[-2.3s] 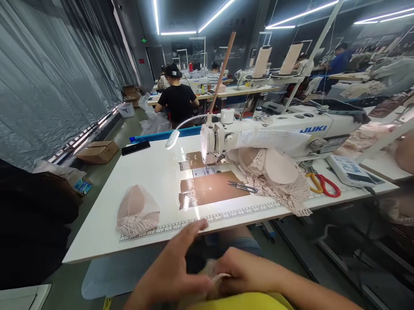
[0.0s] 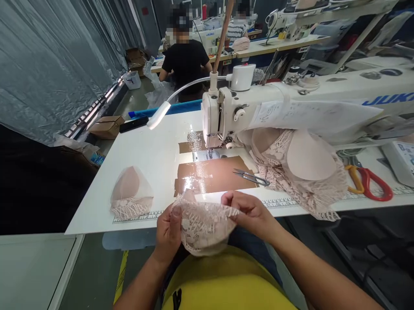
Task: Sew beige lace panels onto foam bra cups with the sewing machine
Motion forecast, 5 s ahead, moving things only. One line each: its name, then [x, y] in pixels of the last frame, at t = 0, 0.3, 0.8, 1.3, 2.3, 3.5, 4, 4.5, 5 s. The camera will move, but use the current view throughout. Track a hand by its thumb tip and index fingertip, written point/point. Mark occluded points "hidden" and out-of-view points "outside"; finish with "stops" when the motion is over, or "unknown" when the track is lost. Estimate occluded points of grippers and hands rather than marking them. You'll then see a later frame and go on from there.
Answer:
beige bra cup with lace panel: [205, 226] [203, 231] [199, 232] [201, 235] [207, 221] [188, 252] [212, 234] [171, 169] [191, 161]
left hand: [182, 208]/[191, 211] [188, 214]/[200, 212] [182, 211]/[191, 220] [186, 209]/[187, 221] [176, 249]/[176, 232] [193, 234]/[195, 234] [208, 226]/[209, 220] [169, 161]/[167, 166] [215, 172]/[212, 178]
right hand: [231, 219]/[238, 223] [210, 223]/[205, 198] [207, 220]/[204, 209] [206, 221]/[206, 222] [207, 215]/[209, 213] [201, 235]/[199, 221] [209, 216]/[215, 219] [227, 174]/[226, 177] unknown

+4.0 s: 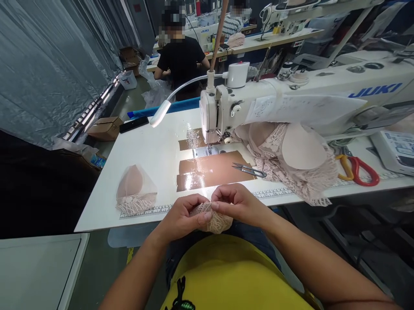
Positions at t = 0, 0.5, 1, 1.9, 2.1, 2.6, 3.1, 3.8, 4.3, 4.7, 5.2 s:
beige bra cup with lace panel: [214, 219] [172, 164] [192, 156] [193, 151] [192, 151] [191, 151] [163, 166] [163, 166] [153, 169] [136, 176] [136, 176]
beige bra cup with lace panel: [136, 190] [136, 190] [136, 190] [136, 190] [136, 190] [136, 190] [135, 193] [193, 202] [254, 204] [229, 200] [199, 194]
left hand: [210, 214]/[211, 210] [170, 157]/[168, 162] [214, 166]/[211, 172] [206, 156]/[212, 153] [205, 156]/[212, 153] [205, 157]/[207, 148] [128, 171]/[128, 169] [171, 183]/[177, 188] [169, 187]/[168, 175] [180, 222]/[177, 177] [183, 209]/[197, 199]
right hand: [211, 205]/[216, 209] [226, 167]/[225, 170] unknown

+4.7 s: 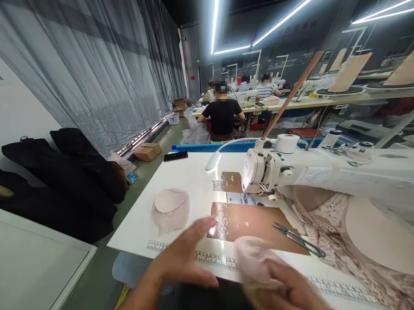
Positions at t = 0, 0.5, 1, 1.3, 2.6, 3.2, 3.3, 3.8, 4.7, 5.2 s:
beige bra cup with lace panel: [274, 272] [236, 249] [246, 284] [243, 266] [227, 217] [233, 233] [235, 238] [261, 263] [252, 260] [257, 254]
left hand: [213, 279]/[215, 221] [226, 265]/[236, 256] [230, 275]/[237, 255] [230, 267]/[232, 256] [174, 160]/[172, 155] [209, 216]/[214, 191] [229, 238]/[235, 211] [242, 250]/[235, 248] [248, 248]/[243, 245] [249, 235]/[243, 246]

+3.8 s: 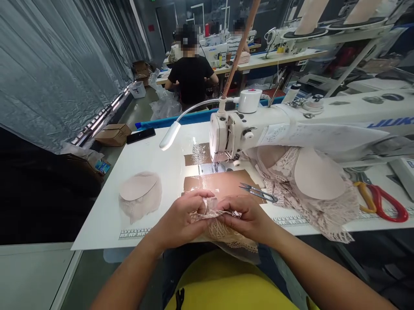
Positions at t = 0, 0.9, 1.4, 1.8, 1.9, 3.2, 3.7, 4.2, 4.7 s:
beige bra cup with lace panel: [223, 229] [216, 228] [221, 221] [191, 198] [173, 187] [200, 172] [198, 170] [194, 171] [206, 212]
left hand: [207, 222]/[199, 222] [212, 218]/[210, 216] [213, 206]/[210, 216] [173, 179]/[172, 181] [160, 171]/[158, 175] [212, 176]/[218, 172] [210, 175]/[215, 168] [200, 181]/[209, 176] [208, 184]/[213, 179]
right hand: [218, 215]/[216, 218] [220, 205]/[226, 214] [222, 201]/[228, 208] [234, 184]/[235, 190] [242, 182]/[242, 188] [227, 181]/[216, 175] [229, 184]/[217, 179] [228, 181]/[216, 178] [225, 190]/[218, 192]

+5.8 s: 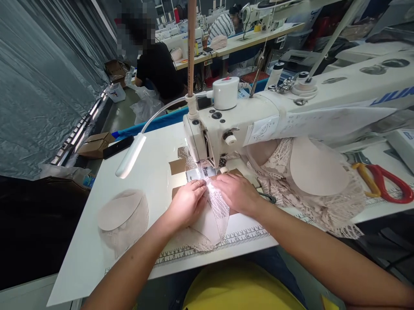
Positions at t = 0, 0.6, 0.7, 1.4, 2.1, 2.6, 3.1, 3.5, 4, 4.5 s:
beige bra cup with lace panel: [204, 217] [196, 208] [195, 207] [187, 202] stops
left hand: [207, 196]/[212, 189] [199, 188]/[208, 177] [197, 187]/[207, 177] [200, 197]/[202, 202] [205, 208]/[214, 201] [204, 207]/[214, 200] [199, 204]/[209, 199] [201, 199]/[209, 189] [198, 199]/[206, 195] [197, 196]/[207, 188]
right hand: [220, 186]/[214, 187] [217, 187]/[212, 187] [217, 187]/[211, 187] [225, 190]/[215, 192] [232, 210]/[217, 208] [232, 204]/[219, 204] [233, 204]/[220, 204] [232, 204]/[219, 203] [234, 205]/[220, 204] [230, 202]/[219, 202]

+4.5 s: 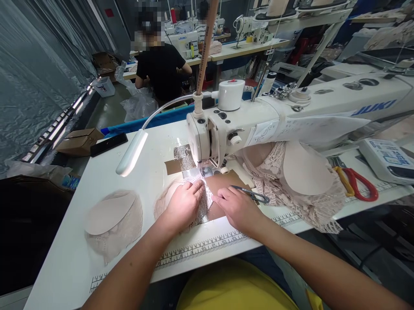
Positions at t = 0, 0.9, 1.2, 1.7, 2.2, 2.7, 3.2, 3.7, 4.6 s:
beige bra cup with lace panel: [182, 200] [178, 184] [176, 177] [174, 176] [174, 174] [174, 175] [193, 207] [192, 207] [185, 185]
left hand: [195, 197]/[204, 188] [192, 185]/[202, 176] [193, 182]/[202, 175] [193, 182]/[204, 176] [193, 180]/[202, 174] [193, 180]/[202, 173] [196, 187]/[196, 189] [199, 191]/[205, 182] [196, 185]/[204, 179]
right hand: [227, 202]/[216, 202] [218, 192]/[212, 192] [217, 188]/[209, 188] [214, 185]/[205, 181] [215, 184]/[205, 181] [215, 184]/[205, 181] [218, 182]/[207, 182] [213, 185]/[207, 185] [211, 183]/[205, 181]

